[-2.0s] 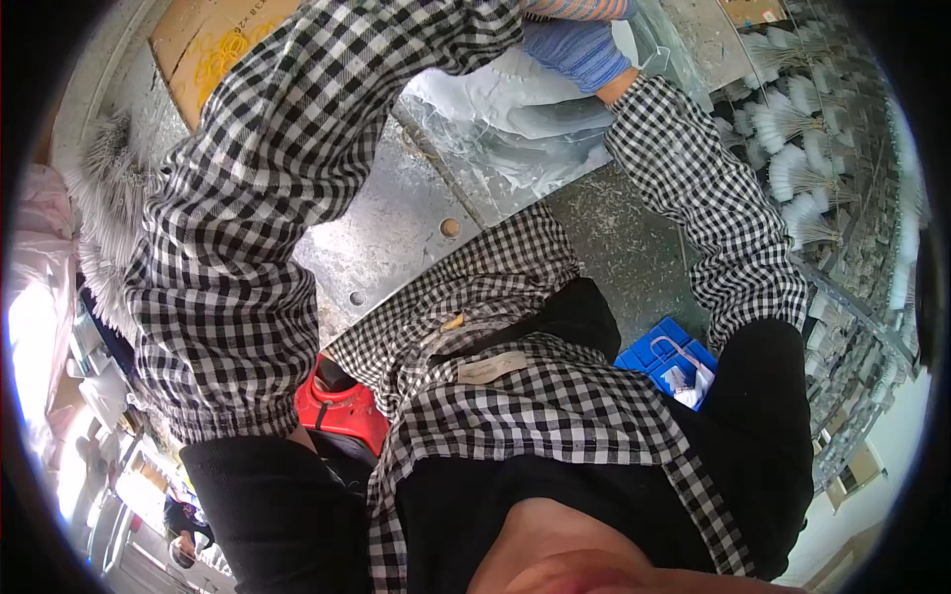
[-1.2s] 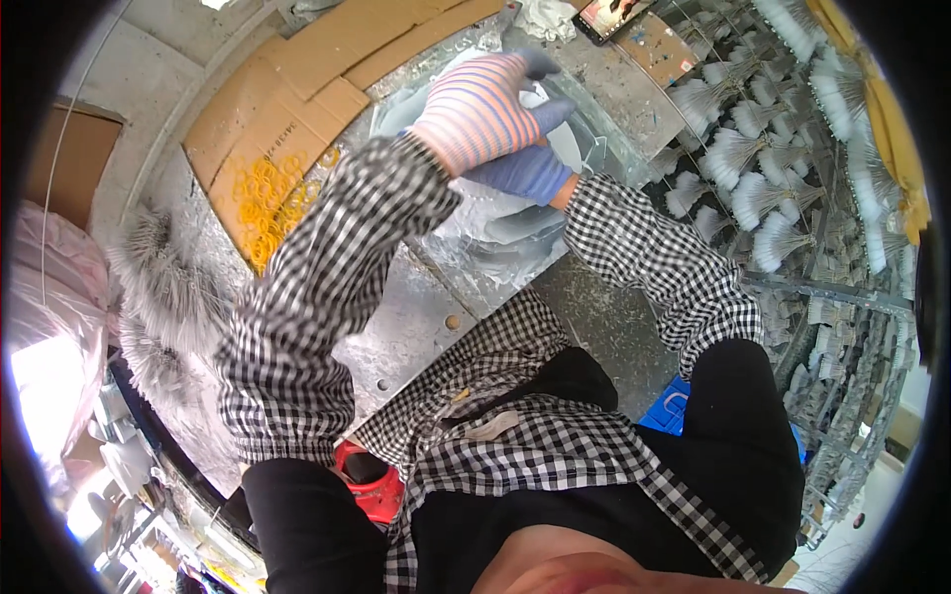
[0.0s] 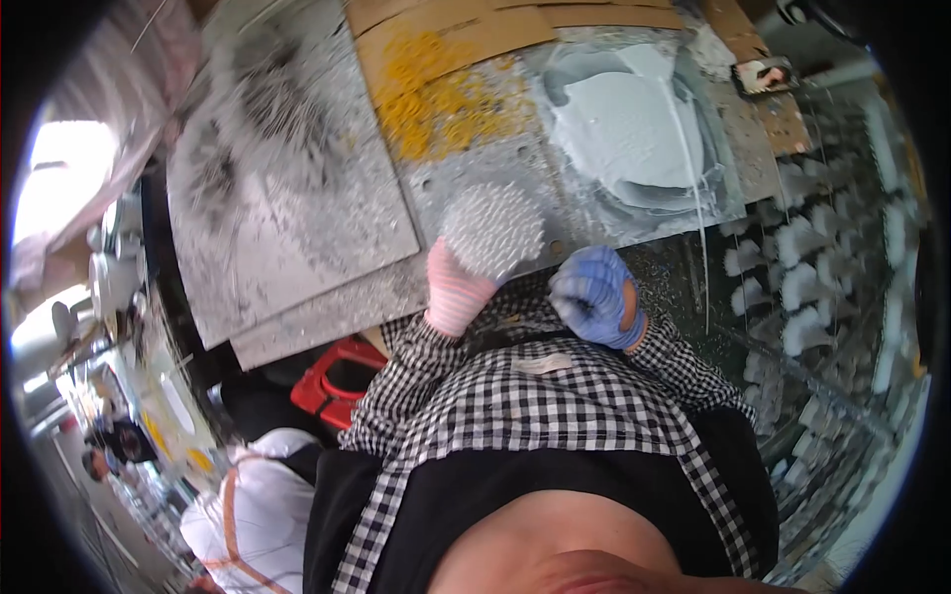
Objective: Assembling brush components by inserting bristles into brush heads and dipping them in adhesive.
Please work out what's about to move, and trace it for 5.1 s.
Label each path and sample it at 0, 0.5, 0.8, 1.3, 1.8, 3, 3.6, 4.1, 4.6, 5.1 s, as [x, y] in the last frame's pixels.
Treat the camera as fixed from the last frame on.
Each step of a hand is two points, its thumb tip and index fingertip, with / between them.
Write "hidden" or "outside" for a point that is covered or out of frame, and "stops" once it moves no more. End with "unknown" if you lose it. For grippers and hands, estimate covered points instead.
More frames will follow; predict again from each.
rubber-banded bundle of thin white brushes: [490, 232] [501, 238] [517, 246] [548, 262] [522, 192] [597, 121] [607, 125] [614, 128] [621, 131] [570, 80]
left hand: [485, 236]/[503, 213] [529, 271]/[519, 241] unknown
right hand: [558, 298]/[560, 289] [548, 287]/[551, 272] [546, 288]/[547, 268] [549, 214]/[531, 189] [598, 168]/[597, 143] [596, 146]/[611, 118] [612, 123]/[613, 95] [607, 127]/[612, 99] [608, 130]/[617, 97] [626, 137]/[639, 113]

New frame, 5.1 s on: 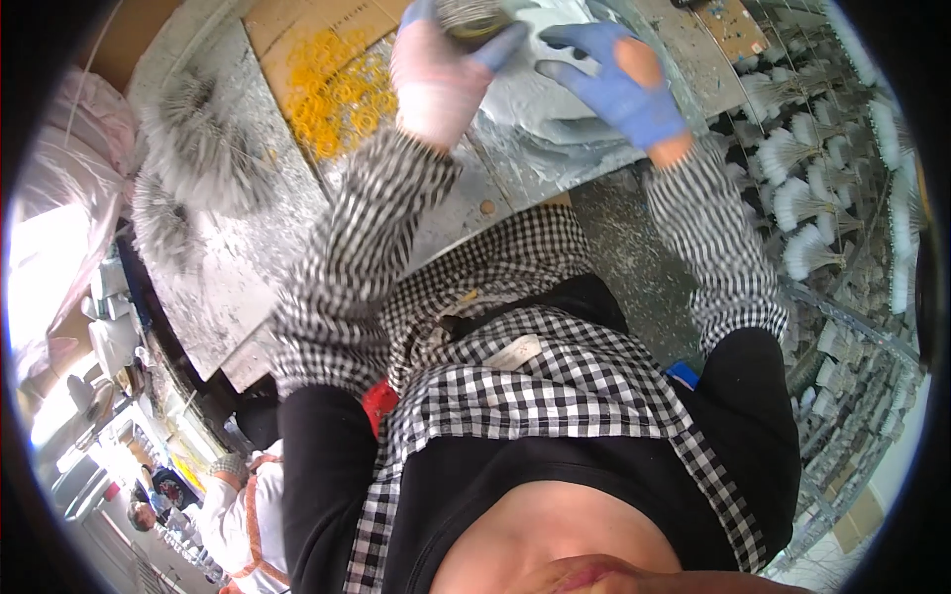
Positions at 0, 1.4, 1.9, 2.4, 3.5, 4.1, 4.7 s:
rubber-banded bundle of thin white brushes: [473, 21] [410, 183] [401, 204] [422, 201] [418, 184] [446, 82] [566, 73]
left hand: [522, 31]/outside [350, 202]/[382, 172] [344, 162]/[395, 142] [395, 172]/[426, 154] [427, 176]/[418, 141] [452, 96]/[457, 66] [550, 67]/[593, 47]
right hand: [559, 68]/[570, 41] [522, 191]/[522, 177] [392, 182]/[408, 122] [408, 201]/[425, 154] [454, 182]/[441, 147] [490, 99]/[489, 76] [557, 70]/[559, 56]

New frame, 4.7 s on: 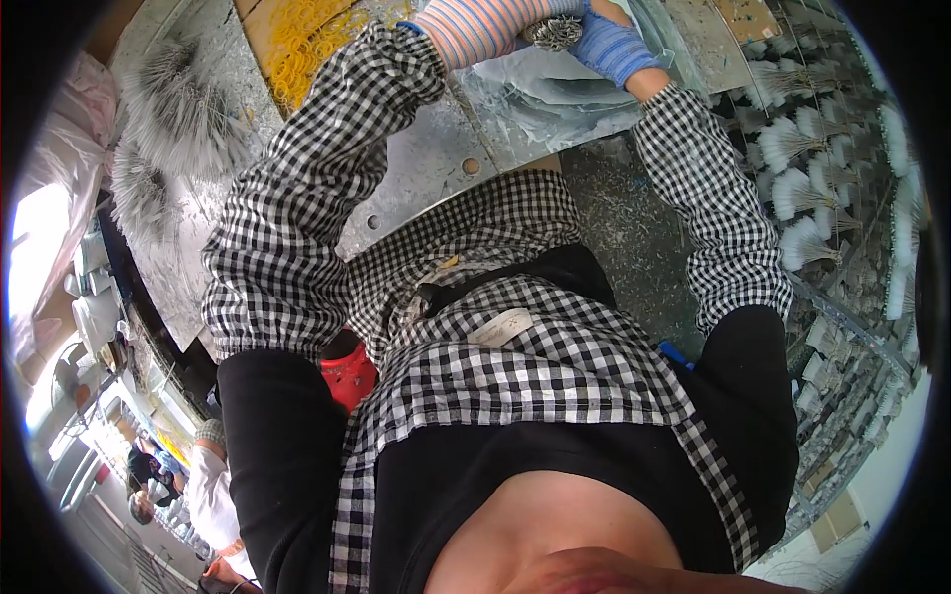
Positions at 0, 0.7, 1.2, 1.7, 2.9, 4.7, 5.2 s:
rubber-banded bundle of thin white brushes: [554, 31] [545, 32] [554, 22] [423, 149] [65, 200] hidden hidden
left hand: [537, 23]/[585, 3] [526, 24]/[571, 6] [530, 28]/outside [478, 169]/[469, 130] unknown
right hand: [545, 29]/[547, 15] [530, 37]/[540, 15] [536, 30]/[548, 18] [590, 1]/outside unknown

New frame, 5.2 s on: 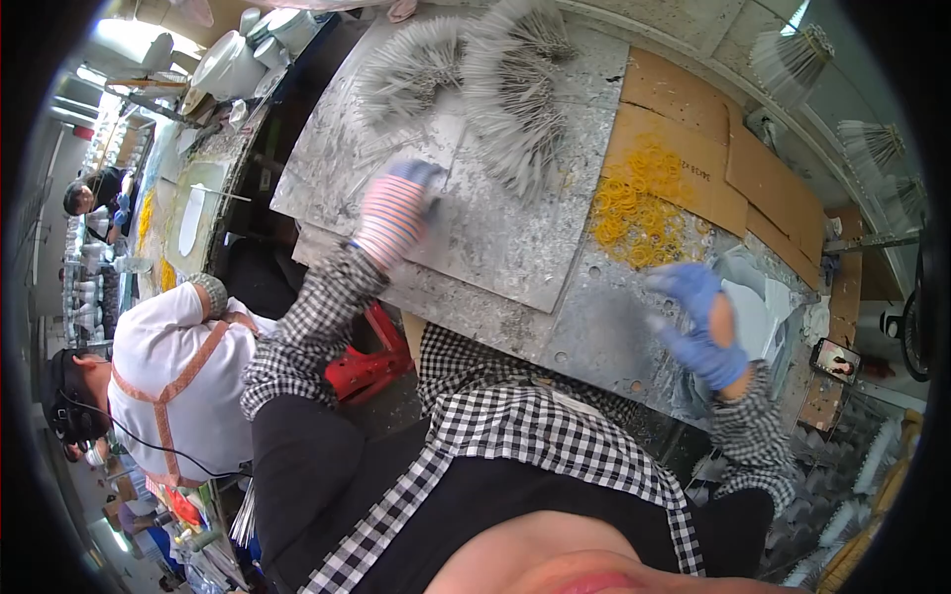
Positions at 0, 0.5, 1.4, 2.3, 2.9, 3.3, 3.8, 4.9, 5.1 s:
loose bunch of thin wire-stem brushes: [398, 89] [398, 89] [405, 109] [394, 169] [389, 196] [380, 97] [366, 157] [570, 329] [585, 358]
left hand: [439, 201]/[443, 166] [392, 111]/[409, 70] [354, 132]/[374, 95] [373, 207]/[384, 174] [364, 199]/[381, 173] [380, 99]/[382, 78] [344, 127]/[345, 108] [555, 304]/[572, 291] [574, 335]/[596, 328]
right hand: [657, 314]/[659, 278] [486, 286]/[481, 265] [419, 196]/[425, 193] [391, 217]/[397, 176] [464, 206]/[470, 201] [484, 217]/[473, 198] [538, 238]/[518, 219] [675, 267]/[656, 246] [696, 321]/[678, 293]

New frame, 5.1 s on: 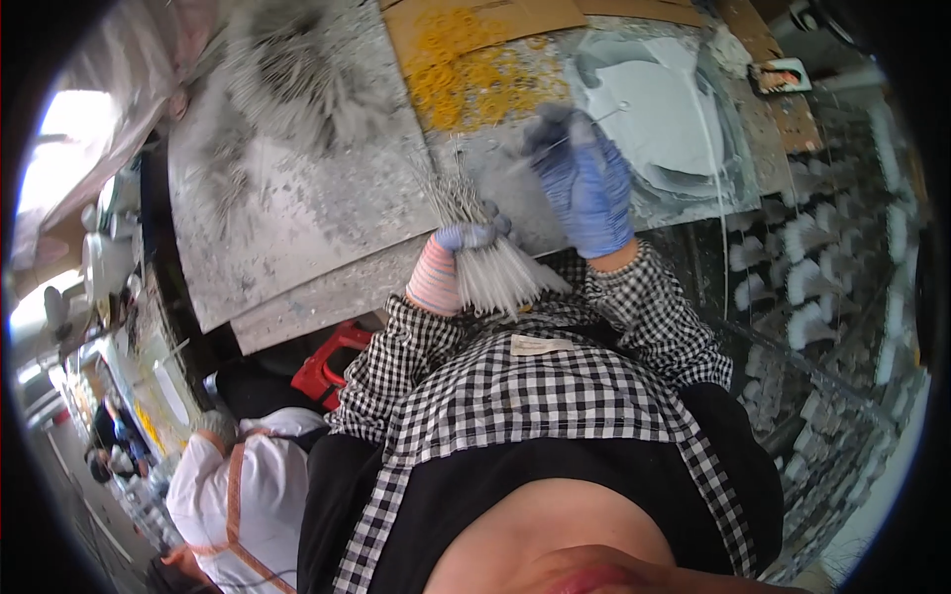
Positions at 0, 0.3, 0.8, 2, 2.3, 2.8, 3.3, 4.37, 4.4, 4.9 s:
loose bunch of thin wire-stem brushes: [481, 249] [503, 289] [502, 302] [506, 289] [499, 309] [517, 306] [515, 305] [498, 302] [497, 299] [443, 232]
left hand: [476, 235]/[495, 211] [479, 271]/[509, 265] [481, 278]/[494, 268] [522, 297]/[513, 260] [501, 298]/[492, 263] [503, 344]/[527, 274] [488, 314]/[523, 249] [516, 297]/[523, 261] [507, 287]/[513, 251] [396, 197]/[409, 187]
right hand: [577, 124]/[537, 114] [533, 252]/[497, 257] [530, 282]/[481, 265] [511, 267]/[505, 237] [476, 282]/[488, 226] [491, 297]/[485, 242] [495, 297]/[491, 248] [577, 246]/[558, 240] [569, 250]/[551, 251] [546, 215]/[541, 180]

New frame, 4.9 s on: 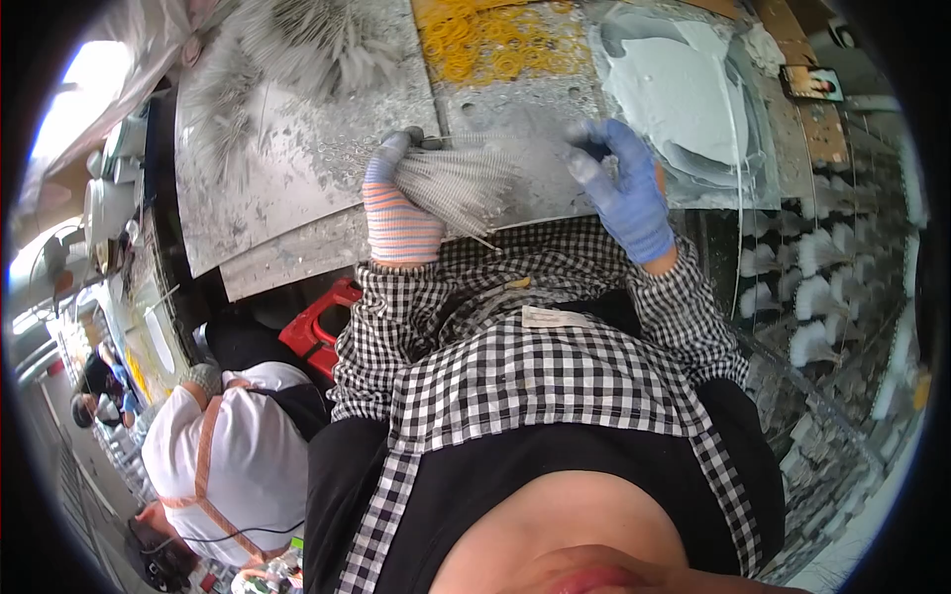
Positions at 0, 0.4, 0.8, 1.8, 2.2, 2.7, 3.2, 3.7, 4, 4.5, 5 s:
loose bunch of thin wire-stem brushes: [449, 181] [441, 179] [433, 170] [429, 161] [423, 160] [379, 156] [497, 277] [496, 315] [505, 354] [494, 339] hidden
left hand: [403, 139]/[418, 132] [385, 141]/[407, 131] [403, 146]/[405, 126] [374, 137]/[395, 130] [362, 138]/[384, 128] [331, 123]/[353, 118] [525, 261]/[544, 235] [502, 297]/[517, 271] [488, 305]/[500, 271] [485, 278]/[488, 236] [534, 140]/[518, 101]
right hand: [560, 170]/[558, 135] [501, 220]/[500, 188] [504, 221]/[500, 184] [525, 222]/[527, 209] [490, 221]/[502, 198] [593, 196]/[612, 199] [540, 237]/[548, 222] [424, 243]/[427, 238] [431, 342]/[423, 331] [451, 323]/[407, 283] [402, 263]/[371, 187]

